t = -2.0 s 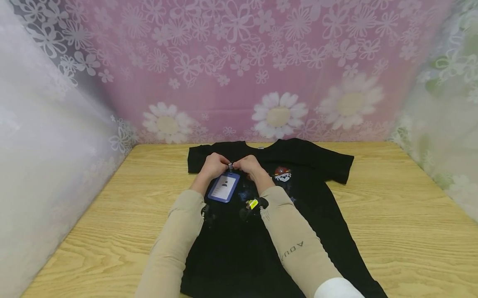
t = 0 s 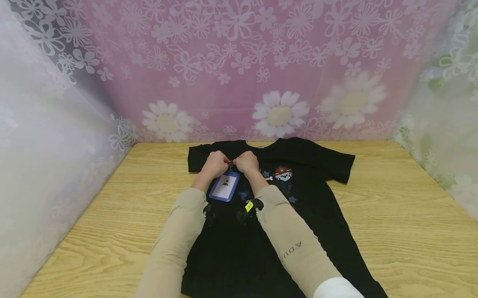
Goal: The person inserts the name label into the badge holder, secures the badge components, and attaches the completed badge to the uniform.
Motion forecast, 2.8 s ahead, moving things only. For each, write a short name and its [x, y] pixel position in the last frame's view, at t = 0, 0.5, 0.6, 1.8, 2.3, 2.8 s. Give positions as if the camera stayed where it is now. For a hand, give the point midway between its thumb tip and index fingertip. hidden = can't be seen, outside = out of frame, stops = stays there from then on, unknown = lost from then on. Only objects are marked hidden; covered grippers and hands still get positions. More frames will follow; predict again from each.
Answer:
left hand: [233, 165] [233, 165] [233, 165] [230, 158] [227, 157] [224, 166]
right hand: [240, 162] [240, 162] [240, 162] [247, 157] [267, 148] [305, 166]

